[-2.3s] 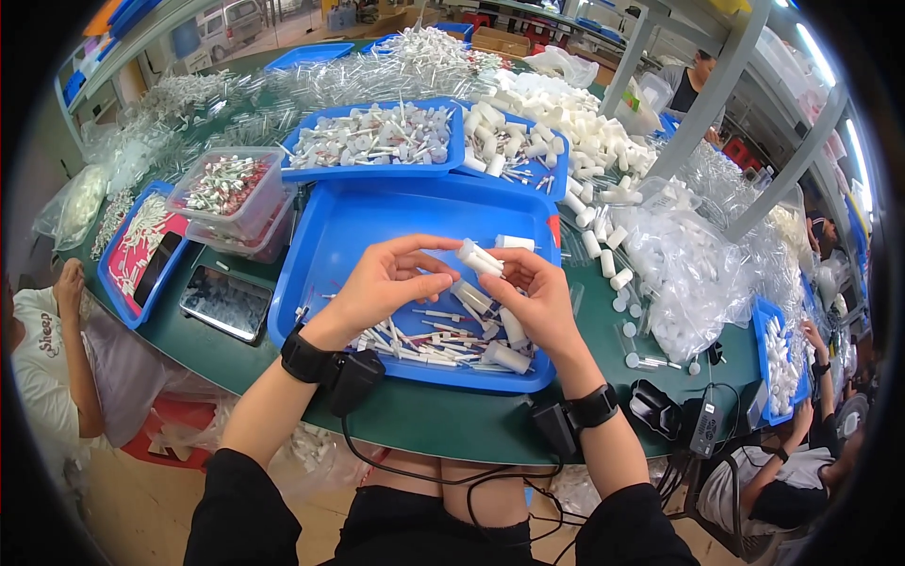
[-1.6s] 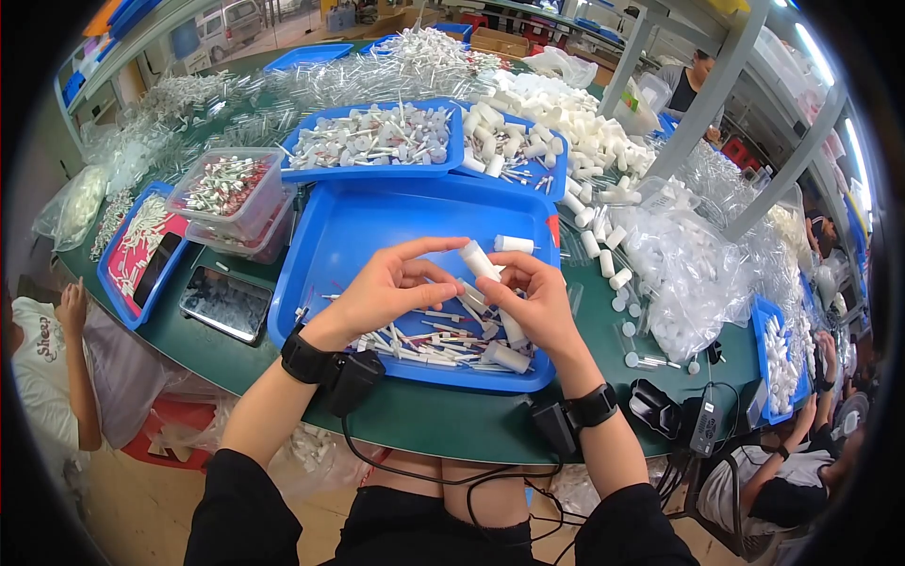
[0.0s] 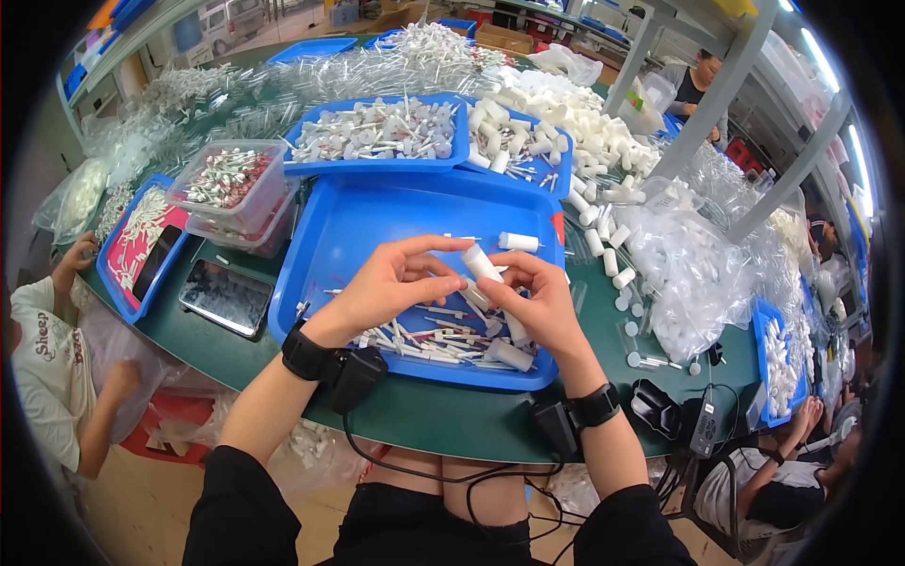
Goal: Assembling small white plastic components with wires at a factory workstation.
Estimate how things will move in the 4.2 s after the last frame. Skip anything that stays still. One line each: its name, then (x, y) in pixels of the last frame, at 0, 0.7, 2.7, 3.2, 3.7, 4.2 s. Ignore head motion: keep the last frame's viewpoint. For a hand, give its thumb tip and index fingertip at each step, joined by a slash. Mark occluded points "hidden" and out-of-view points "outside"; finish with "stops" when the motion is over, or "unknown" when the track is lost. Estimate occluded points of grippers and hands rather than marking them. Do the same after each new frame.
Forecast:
left hand: (457, 286)/(470, 245) (295, 196)/(305, 198) (308, 198)/(308, 205) stops

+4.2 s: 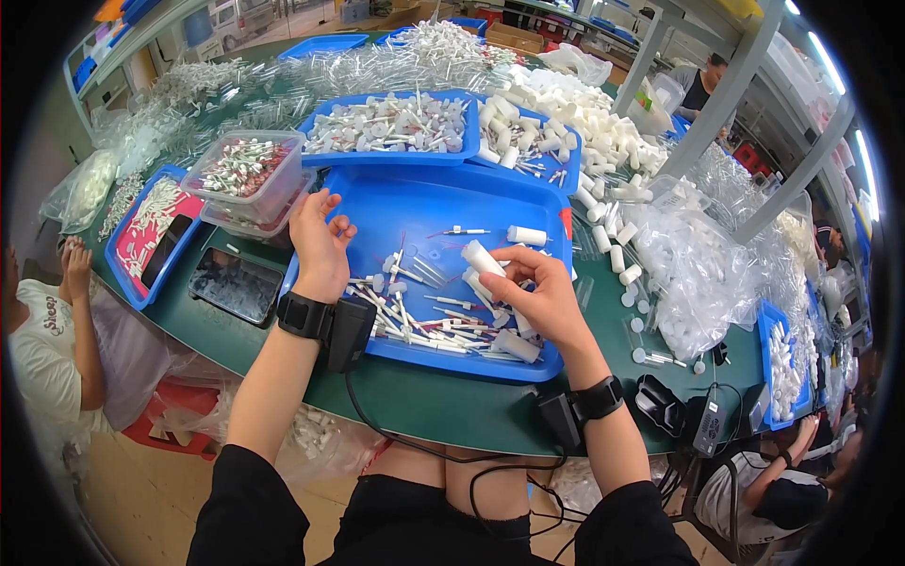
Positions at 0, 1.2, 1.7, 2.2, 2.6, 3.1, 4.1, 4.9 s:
left hand: (325, 190)/(323, 194) (324, 187)/(304, 182) (326, 190)/(325, 193) (326, 191)/(323, 196) (324, 191)/(322, 195) (325, 190)/(309, 181) (340, 198)/(314, 190) (262, 236)/(279, 215)

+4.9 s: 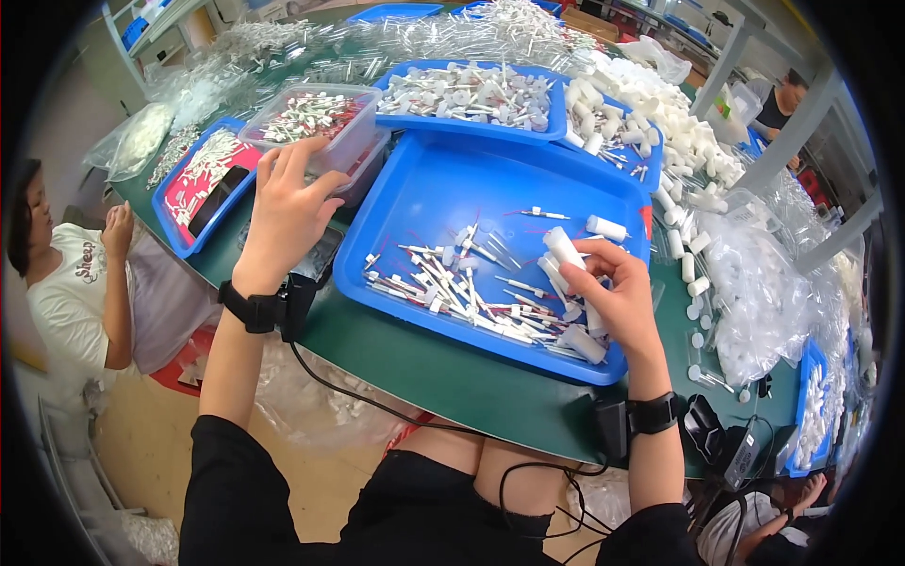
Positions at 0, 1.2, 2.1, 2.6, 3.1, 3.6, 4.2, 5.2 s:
left hand: (326, 192)/(346, 172) (329, 195)/(331, 184) (343, 192)/(331, 183) (327, 202)/(316, 192) (328, 203)/(317, 195) (333, 194)/(325, 192) (558, 240)/(556, 198) (540, 252)/(540, 226)
right hand: (566, 273)/(565, 254) (570, 275)/(571, 254) (569, 276)/(570, 257) (568, 276)/(568, 258) (566, 277)/(568, 260) (566, 279)/(568, 258) (570, 264)/(576, 229) (593, 255)/(590, 250)

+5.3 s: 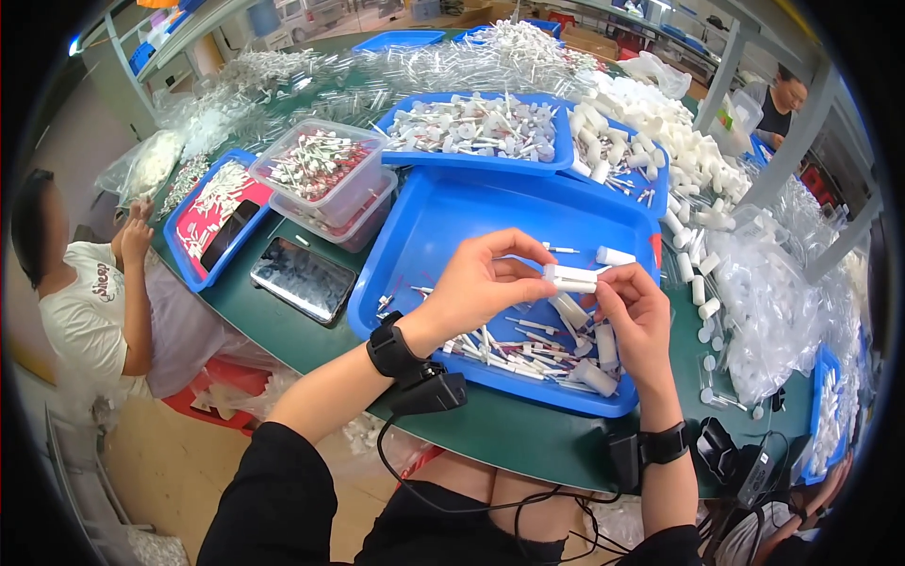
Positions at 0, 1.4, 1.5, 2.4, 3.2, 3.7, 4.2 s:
left hand: (550, 289)/(549, 262) (538, 271)/(540, 257) (540, 276)/(543, 260) (538, 267)/(533, 248) (534, 270)/(533, 256) stops
right hand: (603, 289)/(600, 283) (588, 300)/(579, 304) (591, 297)/(581, 302) (592, 295)/(582, 300) (583, 301)/(584, 292) stops

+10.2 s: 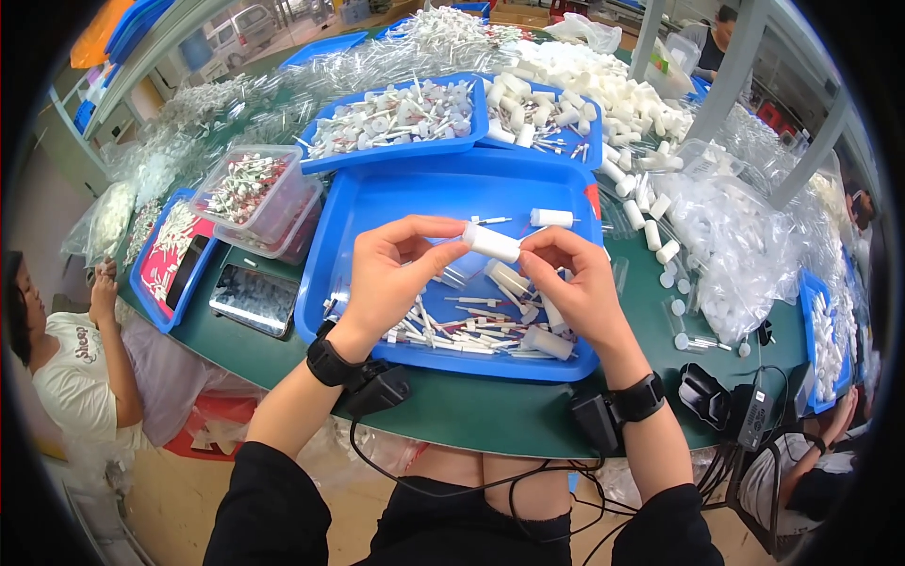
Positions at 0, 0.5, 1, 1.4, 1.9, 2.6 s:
left hand: (459, 245)/(460, 228) (452, 240)/(453, 221) (447, 234)/(449, 216) (446, 236)/(448, 218) (456, 249)/(462, 216) (470, 271)/(470, 236)

